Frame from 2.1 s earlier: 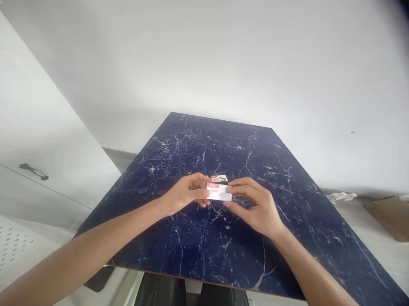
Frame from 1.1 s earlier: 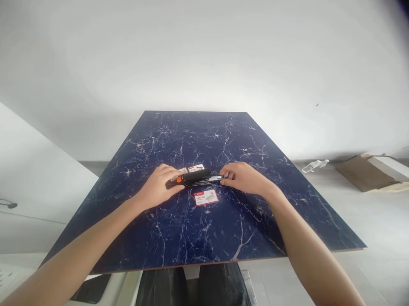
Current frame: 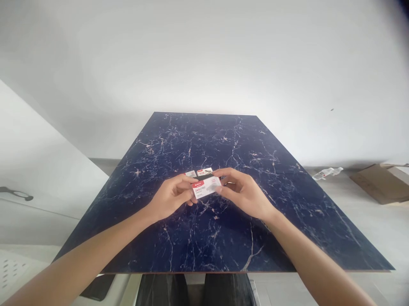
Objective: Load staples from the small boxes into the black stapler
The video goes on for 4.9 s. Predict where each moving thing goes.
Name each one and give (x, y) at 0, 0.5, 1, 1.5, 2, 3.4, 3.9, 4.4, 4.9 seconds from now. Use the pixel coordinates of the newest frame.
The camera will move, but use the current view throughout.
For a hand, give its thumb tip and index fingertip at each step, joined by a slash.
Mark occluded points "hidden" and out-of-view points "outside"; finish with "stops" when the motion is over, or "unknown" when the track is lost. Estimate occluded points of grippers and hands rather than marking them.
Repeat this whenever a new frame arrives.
red and white staple box: (206, 187) (201, 183) (201, 187) (197, 178) (202, 184) (211, 212) stops
silver strip of staples: hidden hidden hidden (237, 162) hidden hidden (227, 180) (230, 173) (236, 169)
left hand: (196, 192)/(199, 185) (193, 186)/(195, 177) (194, 191)/(197, 180) (188, 179)/(189, 172) (195, 189)/(196, 179) (191, 188)/(195, 175) stops
right hand: (217, 189)/(214, 178) (224, 181)/(220, 178) (219, 190)/(213, 191) (245, 164)/(240, 160) (219, 179)/(216, 184) (240, 189)/(242, 192) (233, 177)/(232, 176) (230, 170)/(228, 174) (235, 172)/(240, 173)

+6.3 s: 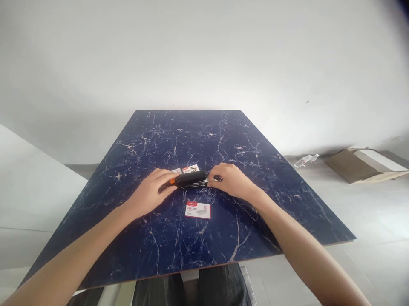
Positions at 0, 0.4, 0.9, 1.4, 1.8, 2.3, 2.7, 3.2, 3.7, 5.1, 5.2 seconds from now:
black stapler with orange button: (189, 179) (189, 179) (181, 179) (186, 182) (187, 181) (186, 182) (187, 182) (187, 181) (187, 181) (202, 183) (202, 183)
red and white staple box: (176, 171) (176, 171) (176, 171) (176, 171) (176, 171) (176, 171) (176, 171) (176, 171) (176, 171) (180, 189) (180, 190)
silver strip of staples: hidden hidden hidden (217, 169) (206, 179) hidden hidden hidden hidden hidden hidden
left hand: (175, 186)/(179, 175) (175, 188)/(178, 174) (164, 187)/(169, 173) (170, 191)/(175, 178) (171, 190)/(175, 176) (171, 190)/(175, 177) (171, 190)/(175, 177) (170, 190)/(174, 177) (172, 192)/(175, 175) (175, 206)/(184, 186) (173, 205)/(184, 186)
right hand: (211, 183)/(212, 184) (219, 173)/(216, 173) (212, 177)/(209, 177) (215, 173)/(218, 172) (208, 182)/(208, 182) (207, 185)/(207, 185) (208, 184)/(207, 185) (208, 186)/(206, 187) (217, 197)/(217, 195) (205, 226)/(196, 224) (204, 230)/(193, 227)

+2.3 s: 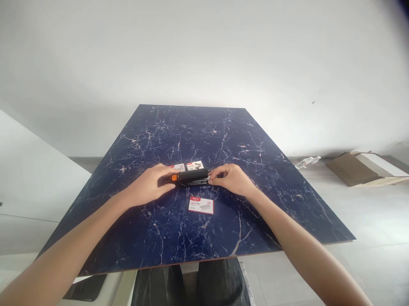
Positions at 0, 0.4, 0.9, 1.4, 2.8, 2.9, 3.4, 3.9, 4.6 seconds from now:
black stapler with orange button: (190, 177) (191, 177) (191, 176) (191, 176) (206, 178) stops
red and white staple box: (201, 205) (201, 205) (201, 205) (201, 205) (196, 205) (194, 210) (184, 221) (181, 186) (195, 186)
red and white staple box: (179, 167) (179, 167) (179, 167) (179, 167) (183, 184) (184, 185) (181, 187) hidden hidden
left hand: (175, 184)/(179, 172) (175, 184)/(179, 172) (174, 185)/(178, 172) (175, 187)/(179, 170) (179, 200)/(188, 181) (176, 198)/(188, 180) (175, 201)/(184, 164) (181, 203)/(187, 166) (196, 203)/(201, 176)
right hand: (210, 181)/(210, 181) (211, 180)/(211, 180) (212, 181)/(210, 183) (220, 193)/(220, 191) (208, 220)/(200, 217) (207, 224)/(196, 221) (186, 236)/(182, 219) (189, 166)/(196, 161) (208, 170)/(208, 164)

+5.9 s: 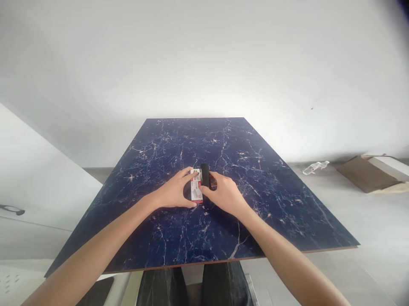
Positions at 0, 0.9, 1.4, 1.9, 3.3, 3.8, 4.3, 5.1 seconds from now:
black stapler with orange button: (205, 177) (281, 153) (281, 155) (281, 155) (281, 155) (277, 150) (227, 153) (162, 161)
red and white staple box: (197, 190) (275, 160) (274, 162) (274, 162) (274, 162) (270, 163) (219, 160) (152, 167)
red and white staple box: hidden hidden (271, 168) (271, 168) (271, 168) (241, 168) (218, 167) hidden
small white box with black picture: (196, 173) (268, 151) (265, 152) (265, 152) (265, 152) (262, 153) (217, 150) (154, 156)
left hand: (195, 206)/(198, 171) (277, 171)/(266, 142) (196, 184)/(199, 182) (199, 187)/(202, 184) (198, 208)/(203, 183) (180, 186)/(184, 174) (164, 175)/(165, 161) (158, 170)/(160, 164)
right hand: (205, 186)/(204, 180) (286, 148)/(290, 143) (228, 157)/(230, 148) (251, 151)/(256, 147) (194, 218)/(190, 180) (265, 149)/(281, 139) (223, 158)/(227, 158) (165, 147)/(163, 150)

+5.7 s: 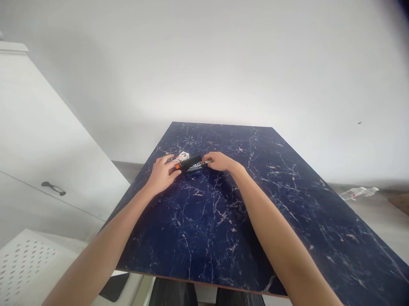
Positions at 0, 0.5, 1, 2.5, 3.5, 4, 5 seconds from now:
red and white staple box: (177, 165) (174, 161) (174, 161) (198, 170) (197, 170) (191, 166) (198, 170)
left hand: (179, 170)/(180, 163) (179, 171)/(177, 165) (178, 171)/(177, 161) (191, 174)/(191, 167) (191, 172)/(188, 163) (186, 167)/(183, 161) (194, 175)/(189, 168)
right hand: (210, 165)/(203, 163) (215, 162)/(212, 161) (202, 169)/(199, 166) (206, 168)/(203, 173) (205, 171)/(206, 176) (218, 166)/(218, 162) (209, 166)/(209, 168)

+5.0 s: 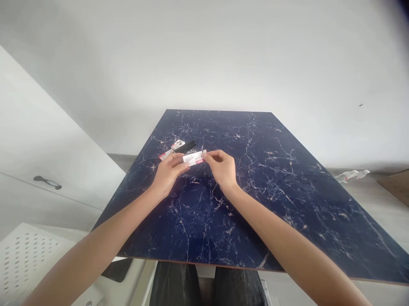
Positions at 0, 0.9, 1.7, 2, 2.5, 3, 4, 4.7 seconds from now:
black stapler with orange button: (186, 148) (186, 148) (186, 148) (186, 148) (186, 148) (183, 154) (189, 150) (216, 177)
red and white staple box: (193, 158) (191, 155) (192, 156) (157, 139) (165, 152) (169, 152) (190, 168) (207, 194)
small white box with black picture: (178, 144) (178, 144) (178, 144) (178, 144) (178, 144) (178, 144) (178, 144) (216, 167)
left hand: (189, 163)/(184, 156) (187, 161)/(183, 154) (188, 162)/(186, 154) (155, 144)/(152, 140) (168, 154)/(168, 145) (173, 165)/(173, 150) (188, 173)/(191, 162) (212, 185)/(217, 171)
right hand: (205, 153)/(205, 156) (205, 152)/(205, 150) (201, 156)/(199, 156) (204, 158)/(201, 155) (207, 175)/(202, 175) (211, 186)/(204, 186) (210, 188)/(205, 186) (232, 178)/(225, 170)

